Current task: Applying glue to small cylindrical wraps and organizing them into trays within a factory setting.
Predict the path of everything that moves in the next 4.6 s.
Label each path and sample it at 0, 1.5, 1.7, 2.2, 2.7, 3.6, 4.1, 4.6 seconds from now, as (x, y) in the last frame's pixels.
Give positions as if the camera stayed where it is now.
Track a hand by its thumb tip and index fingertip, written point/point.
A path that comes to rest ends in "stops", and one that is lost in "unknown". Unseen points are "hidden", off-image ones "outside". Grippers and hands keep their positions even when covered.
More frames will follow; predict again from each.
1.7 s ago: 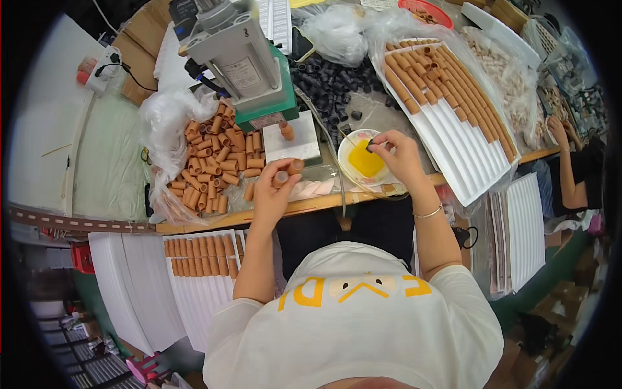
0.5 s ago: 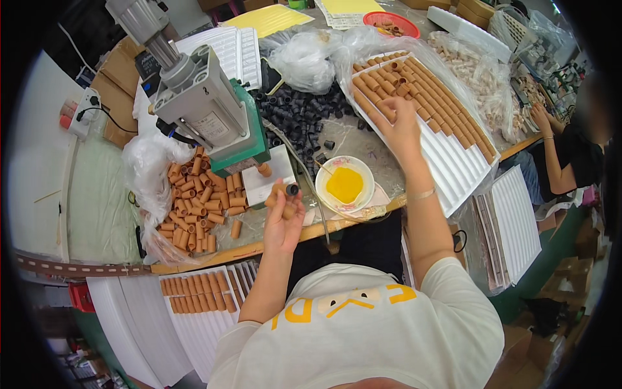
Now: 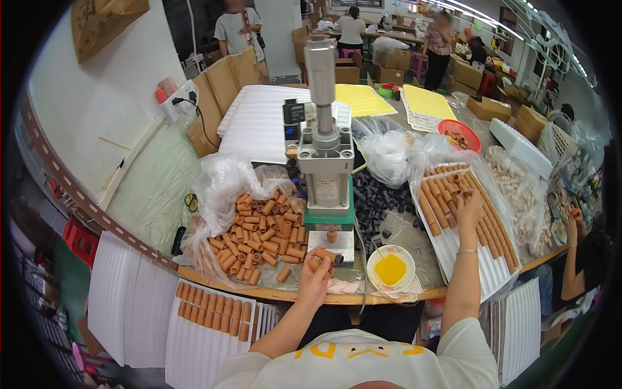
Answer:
brown tube with clear end: (314, 264) (324, 243) (303, 237) (323, 272) (325, 296) (282, 273) (321, 277) (332, 279)
brown tube: (326, 256) (352, 242) (333, 233) (341, 270) (344, 303) (336, 282) (332, 272) (342, 274)
brown tube: (284, 275) (284, 275) (284, 275) (284, 275) (284, 275) (286, 270) (345, 267) (354, 266)
black plastic insert: hidden hidden hidden hidden hidden (388, 229) (391, 258) (384, 263)
left hand: (327, 259)/(324, 248) (329, 241)/(321, 229) (314, 241)/(309, 230) (340, 280)/(336, 264) (339, 311)/(334, 292) (285, 274)/(282, 267) (343, 275)/(336, 265) (352, 273)/(347, 266)
right hand: (460, 198)/(468, 196) (348, 254)/(350, 244) (330, 240)/(336, 230) (343, 271)/(343, 264) (349, 306)/(345, 298) (387, 232)/(392, 226) (393, 263)/(397, 256) (386, 270)/(385, 266)

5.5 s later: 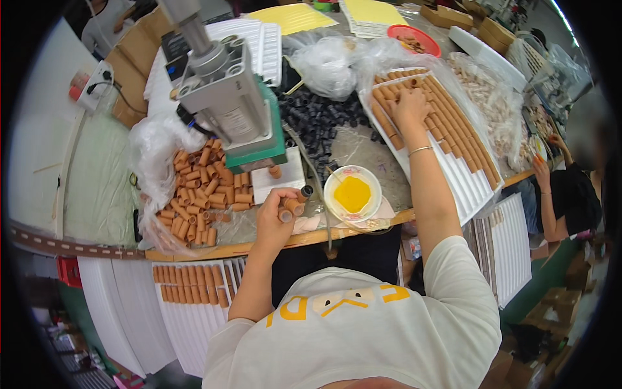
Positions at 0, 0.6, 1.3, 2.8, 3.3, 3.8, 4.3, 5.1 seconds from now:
brown tube with clear end: (285, 214) (284, 222) (259, 172) (251, 287) (256, 273) (156, 293) hidden hidden
brown tube: (294, 206) (293, 214) hidden (263, 286) (268, 268) hidden hidden hidden
brown tube: (301, 196) (288, 209) (279, 168) (261, 310) (264, 287) hidden hidden hidden
black plastic insert: (307, 191) (302, 204) hidden hidden hidden hidden hidden hidden
brown tube sleeve: hidden (313, 203) (284, 162) hidden hidden hidden hidden hidden
left hand: (299, 206)/(292, 197) (290, 216)/(289, 204) (275, 174)/(264, 159) (278, 306)/(274, 284) (284, 282)/(274, 264) (163, 291)/(155, 291) (165, 296)/(160, 296) (157, 303)/(154, 301)
right hand: (391, 102)/(402, 96) (321, 209)/(316, 198) (283, 174)/(286, 162) (288, 296)/(280, 287) (290, 266)/(283, 256) (273, 256)/(265, 250) (277, 260)/(273, 257) (354, 122)/(347, 104)

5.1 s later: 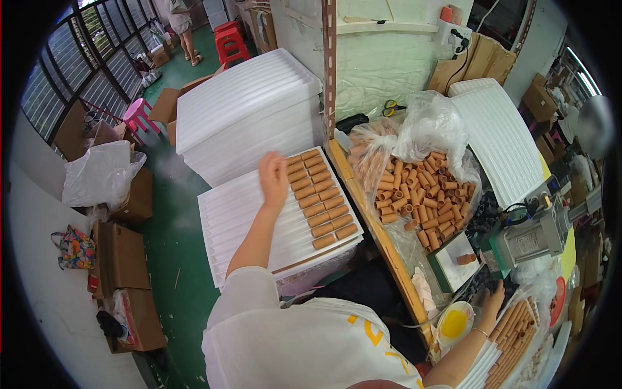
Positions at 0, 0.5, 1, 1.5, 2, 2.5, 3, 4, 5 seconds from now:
brown tube: hidden hidden hidden hidden (449, 295) (442, 292) (445, 289) (453, 281) (443, 236)
black plastic insert: hidden hidden hidden hidden (445, 312) (439, 301) (460, 316) hidden hidden
brown tube sleeve: hidden hidden hidden hidden hidden hidden hidden (469, 309) (461, 255)
left hand: (284, 162)/(283, 156) (420, 192)/(414, 169) (393, 182)/(395, 167) (406, 229)/(415, 217) (445, 284)/(452, 296) (439, 280)/(447, 293) (444, 281)/(446, 283) (451, 277)/(452, 273) (439, 244)/(445, 233)
right hand: (489, 292)/(502, 280) (487, 303)/(498, 290) (497, 302)/(503, 302) (476, 336)/(481, 342) (438, 318)/(451, 313) (440, 310)/(443, 311) (457, 323)/(460, 321) (463, 314)/(475, 312) (451, 262)/(467, 258)

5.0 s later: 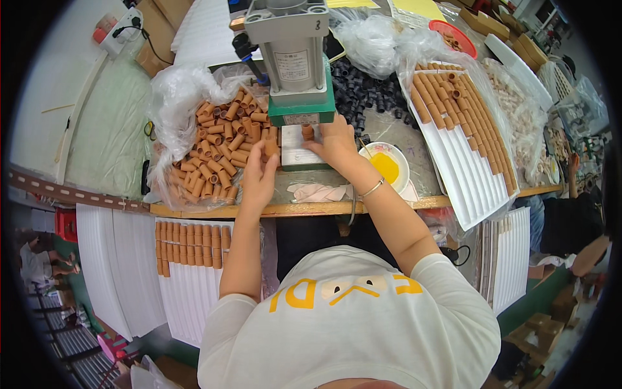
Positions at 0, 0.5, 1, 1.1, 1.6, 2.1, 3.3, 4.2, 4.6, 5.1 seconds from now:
brown tube: (271, 148) (335, 182) (338, 171) (308, 168) (242, 184) (307, 186) (313, 177) (283, 141) (273, 177) (328, 193)
brown tube: (251, 181) (251, 181) (251, 181) (251, 181) (251, 178) (335, 175) (338, 160) (311, 134) (297, 165) hidden
black plastic insert: hidden hidden hidden hidden (406, 145) (380, 160) (347, 157) hidden hidden hidden
left hand: (276, 157)/(270, 144) (346, 190)/(331, 170) (338, 178)/(328, 156) (314, 174)/(302, 156) (245, 185)/(239, 177) (329, 189)/(327, 172) (332, 172)/(331, 158) (294, 142)/(285, 137) (299, 176)/(283, 173) (332, 187)/(324, 180)
right hand: (309, 147)/(315, 126) (342, 181)/(347, 174) (359, 167)/(366, 160) (391, 147)/(389, 137) (408, 152)/(407, 145) (384, 166)/(386, 160) (434, 101)/(444, 98) (311, 144)/(317, 125) (320, 153)/(327, 134) (330, 172)/(343, 170)

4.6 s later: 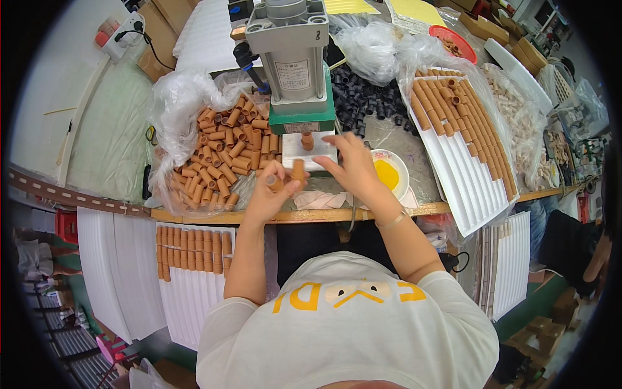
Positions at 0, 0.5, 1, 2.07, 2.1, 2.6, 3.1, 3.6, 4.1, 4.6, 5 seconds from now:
brown tube: (274, 183) (329, 199) (188, 194) (314, 183) (317, 183) (326, 185) (320, 184) (318, 184) (302, 192) (286, 159) (267, 154)
brown tube: (298, 172) hidden hidden (327, 171) (330, 171) (343, 173) (334, 171) (327, 171) (308, 180) (284, 145) (262, 144)
brown tube: hidden hidden hidden (336, 171) (340, 171) (345, 174) (340, 173) (333, 167) (316, 176) (339, 155) (309, 138)
black plastic insert: hidden hidden hidden (369, 164) (366, 165) (357, 170) (345, 167) (343, 167) (325, 175) hidden hidden
brown tube sleeve: hidden hidden hidden hidden hidden hidden hidden (356, 168) (335, 176) (340, 154) hidden
left hand: (300, 183)/(284, 179) (333, 193)/(325, 187) (199, 187)/(189, 178) (335, 182)/(330, 167) (336, 183)/(332, 168) (346, 183)/(342, 170) (344, 182)/(336, 169) (324, 179)/(322, 167) (307, 190)/(307, 178) (309, 159)/(291, 143) (287, 153)/(272, 143)
right hand: (321, 159)/(328, 140) (331, 179)/(344, 176) (373, 118)/(365, 110) (381, 172)/(382, 164) (377, 173)/(379, 165) (364, 176)/(366, 171) (459, 111)/(472, 111) (359, 176)/(359, 159) (340, 186)/(335, 171) (332, 166)/(335, 150) (308, 153)/(313, 131)

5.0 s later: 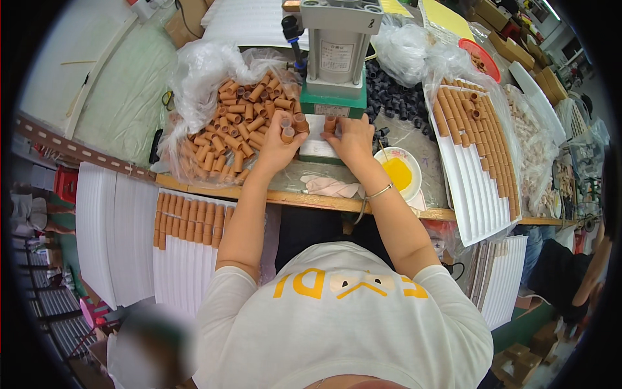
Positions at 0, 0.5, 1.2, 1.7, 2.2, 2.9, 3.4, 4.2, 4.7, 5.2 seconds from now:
brown tube: (288, 134) (296, 185) (176, 245) hidden hidden hidden hidden hidden hidden hidden
brown tube: (287, 123) (302, 170) hidden hidden hidden hidden hidden hidden hidden hidden
brown tube: (330, 125) (321, 179) hidden hidden hidden hidden hidden hidden hidden hidden
brown tube: hidden hidden hidden hidden hidden hidden (356, 165) (342, 160) (334, 158) (339, 133)
black plastic insert: hidden hidden hidden hidden hidden (412, 169) (389, 170) (354, 157) (352, 158) hidden
brown tube sleeve: hidden hidden hidden hidden hidden hidden hidden (468, 138) (364, 162) (341, 129)
left hand: (307, 136)/(294, 124) (324, 193)/(313, 172) (180, 243)/(173, 234) (178, 243)/(163, 242) (176, 211)/(168, 207) (282, 160)/(278, 145) (357, 175)/(359, 159) (345, 168)/(346, 151) (337, 167)/(338, 153) (324, 135)/(315, 122)
right hand: (327, 140)/(335, 119) (328, 183)/(328, 168) (405, 108)/(409, 99) (411, 122)/(411, 113) (419, 122)/(422, 112) (417, 168)/(420, 166) (390, 177)/(394, 174) (461, 145)/(469, 147) (362, 174)/(363, 145) (337, 141)/(344, 129)

